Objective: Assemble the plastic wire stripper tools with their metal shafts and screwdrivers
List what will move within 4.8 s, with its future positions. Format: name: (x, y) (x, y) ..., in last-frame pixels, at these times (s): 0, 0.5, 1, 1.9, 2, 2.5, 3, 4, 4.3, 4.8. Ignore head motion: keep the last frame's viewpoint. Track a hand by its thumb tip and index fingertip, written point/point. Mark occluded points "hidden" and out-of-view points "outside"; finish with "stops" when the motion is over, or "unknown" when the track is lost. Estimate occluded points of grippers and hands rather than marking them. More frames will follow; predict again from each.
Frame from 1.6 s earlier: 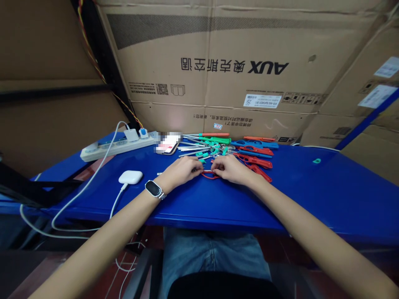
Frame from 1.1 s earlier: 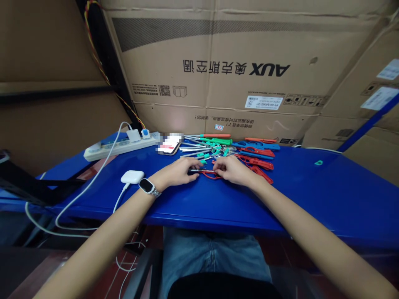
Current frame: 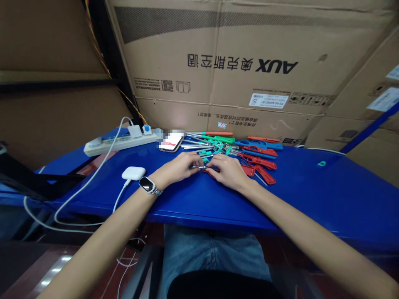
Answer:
red plastic handle base shell: (213, 172) (215, 175) (216, 176) (216, 177) (216, 177) (217, 176) (217, 175) (221, 177) stops
left hand: (199, 168)/(202, 169) (203, 169)/(205, 170) (203, 171)/(208, 172) (206, 170)/(208, 171) (206, 170)/(208, 171) (206, 171)/(210, 173) (203, 172)/(207, 177) (206, 173)/(206, 177) (206, 173)/(206, 177) (213, 169)/(214, 171)
right hand: (208, 169)/(208, 170) (206, 171)/(207, 173) (211, 172)/(210, 173) (209, 171)/(209, 174) (210, 171)/(209, 174) (214, 172)/(210, 173) (214, 173)/(209, 173) (225, 174)/(222, 178) stops

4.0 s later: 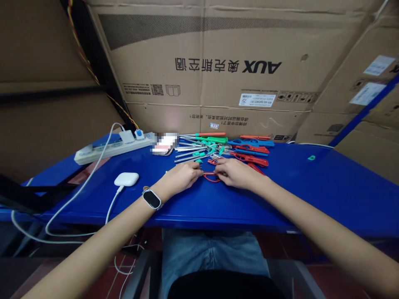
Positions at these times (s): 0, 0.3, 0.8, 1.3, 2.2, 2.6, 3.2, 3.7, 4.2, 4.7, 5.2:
left hand: (200, 175)/(201, 178) (200, 175)/(201, 178) (207, 170)/(207, 171) (208, 172)/(208, 176) (206, 170)/(208, 176) (205, 171)/(207, 176) (207, 175)/(206, 178) (208, 178)/(209, 177) (206, 178)/(206, 177) (205, 178)/(206, 179) (206, 177)/(210, 177)

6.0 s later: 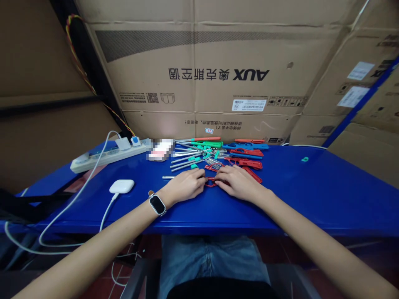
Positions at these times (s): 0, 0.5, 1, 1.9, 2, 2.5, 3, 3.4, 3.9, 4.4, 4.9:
teal plastic trigger: hidden hidden hidden (209, 162) (210, 163) (210, 158) (211, 161) (210, 163) (209, 163) (208, 169) (207, 179)
left hand: (204, 184)/(206, 184) (204, 182)/(203, 183) (205, 160)/(206, 163) (209, 166)/(211, 161) (208, 167)/(212, 161) (212, 165)/(210, 159) (211, 170)/(216, 161) (211, 168)/(208, 175) (211, 167)/(209, 164) (205, 167)/(209, 167) (204, 177)/(206, 179)
right hand: (216, 182)/(214, 182) (216, 177)/(215, 179) (217, 151)/(217, 153) (211, 157)/(212, 161) (212, 160)/(212, 162) (210, 163)/(211, 165) (210, 164)/(214, 168) (211, 161)/(213, 165) (211, 160)/(211, 162) (217, 171)/(217, 173) (216, 179)/(217, 177)

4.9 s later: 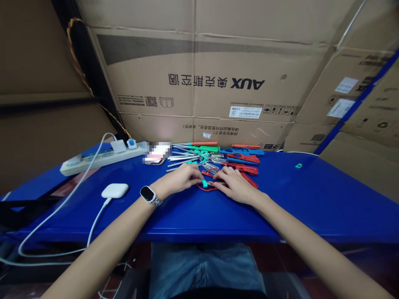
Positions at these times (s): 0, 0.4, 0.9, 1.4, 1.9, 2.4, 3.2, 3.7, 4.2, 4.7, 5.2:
red plastic handle base shell: (211, 187) (213, 187) (207, 187) (207, 185) (207, 185) (208, 186) (202, 184) (213, 185) stops
teal plastic trigger: (204, 184) (208, 185) (208, 182) (214, 185) (213, 184) (213, 183) (204, 182) stops
red plastic handle cover shell: hidden hidden hidden hidden hidden hidden hidden (222, 175) (218, 175) (215, 174) (213, 181)
left hand: (201, 181)/(204, 183) (204, 182)/(206, 185) (205, 183)/(205, 181) (200, 186)/(201, 188) (203, 186)/(202, 188) (203, 186)/(203, 188) (202, 189)/(201, 182) (204, 174)/(204, 177) (209, 173)/(210, 170) (200, 172)/(199, 174) (188, 179)/(197, 168)
right hand: (213, 184)/(214, 182) (213, 184)/(214, 183) (207, 184)/(209, 180) (210, 184)/(210, 186) (212, 183)/(211, 187) (212, 184)/(211, 186) (205, 184)/(201, 179) (233, 171)/(227, 171) (223, 174)/(223, 175) (213, 177)/(215, 175) (215, 184)/(216, 181)

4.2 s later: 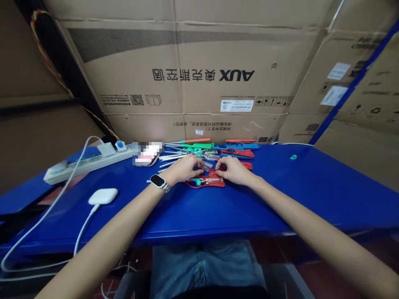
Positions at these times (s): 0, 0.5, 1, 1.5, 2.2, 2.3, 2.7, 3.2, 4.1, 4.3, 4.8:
red plastic handle base shell: (208, 182) (208, 182) (208, 182) (204, 184) (208, 183) (207, 183) (204, 182) (203, 178) (171, 165) (176, 168) (178, 171)
silver metal shaft: (168, 181) (168, 181) (168, 181) (166, 181) (162, 182) (162, 181) (164, 174) (170, 147) (182, 143) (192, 151) (199, 158)
teal plastic trigger: (198, 182) (198, 182) (198, 182) (198, 182) (200, 182) (200, 182) (203, 181) (198, 174) hidden hidden hidden
red plastic handle cover shell: (213, 173) (207, 172) (206, 179) (205, 181) (209, 180) (209, 180) (205, 180) (202, 174) (169, 162) (175, 165) (178, 169)
small teal plastic collar: hidden hidden hidden hidden hidden hidden hidden hidden (190, 159) (193, 158) (201, 155)
left hand: (203, 171)/(204, 168) (192, 171)/(192, 173) (180, 179)/(189, 167) (184, 183)/(193, 176) (203, 189)/(199, 180) (202, 189)/(199, 180) (203, 186)/(201, 170) (196, 160)/(197, 172) (180, 159)/(179, 167) (183, 165)/(182, 170) (186, 170)/(185, 174)
right hand: (218, 172)/(217, 172) (206, 176)/(208, 173) (208, 182)/(209, 179) (207, 185)/(205, 182) (206, 185)/(206, 182) (206, 187)/(203, 180) (205, 185)/(206, 181) (199, 183)/(200, 176) (189, 161)/(190, 160) (200, 155)/(199, 152) (213, 145)/(219, 149)

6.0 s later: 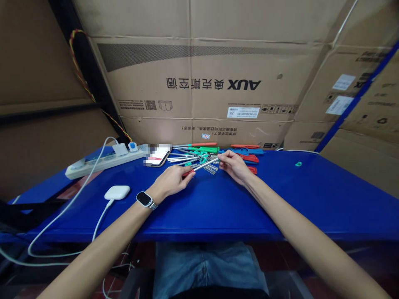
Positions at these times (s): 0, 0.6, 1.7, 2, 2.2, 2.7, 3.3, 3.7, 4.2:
red plastic handle base shell: (186, 174) (186, 175) (187, 173) (190, 173) (191, 176) (192, 175) (198, 176) (198, 176) (200, 173)
silver metal shaft: (207, 164) (207, 164) (210, 161) (215, 159) (217, 163) (223, 155) (238, 155) (236, 154) (242, 152)
red plastic handle cover shell: (187, 173) (187, 173) (187, 172) (190, 171) (192, 174) (192, 172) (198, 174) (199, 174) (200, 169)
small teal plastic collar: (219, 156) (219, 157) (216, 158) (207, 163) (197, 172) (204, 165) (215, 165) (213, 166) (220, 162)
left hand: (195, 173)/(191, 180) (195, 174)/(191, 180) (198, 172)/(200, 172) (199, 174)/(197, 170) (198, 177)/(199, 163) (197, 177)/(198, 167) (199, 179)/(196, 181) (198, 179)/(195, 182) (197, 180)/(200, 169)
right hand: (218, 155)/(224, 159) (218, 156)/(225, 160) (216, 153)/(221, 160) (207, 161)/(212, 168) (197, 174)/(198, 173) (204, 165)/(206, 163) (217, 154)/(218, 169) (214, 154)/(217, 169) (195, 176)/(197, 173)

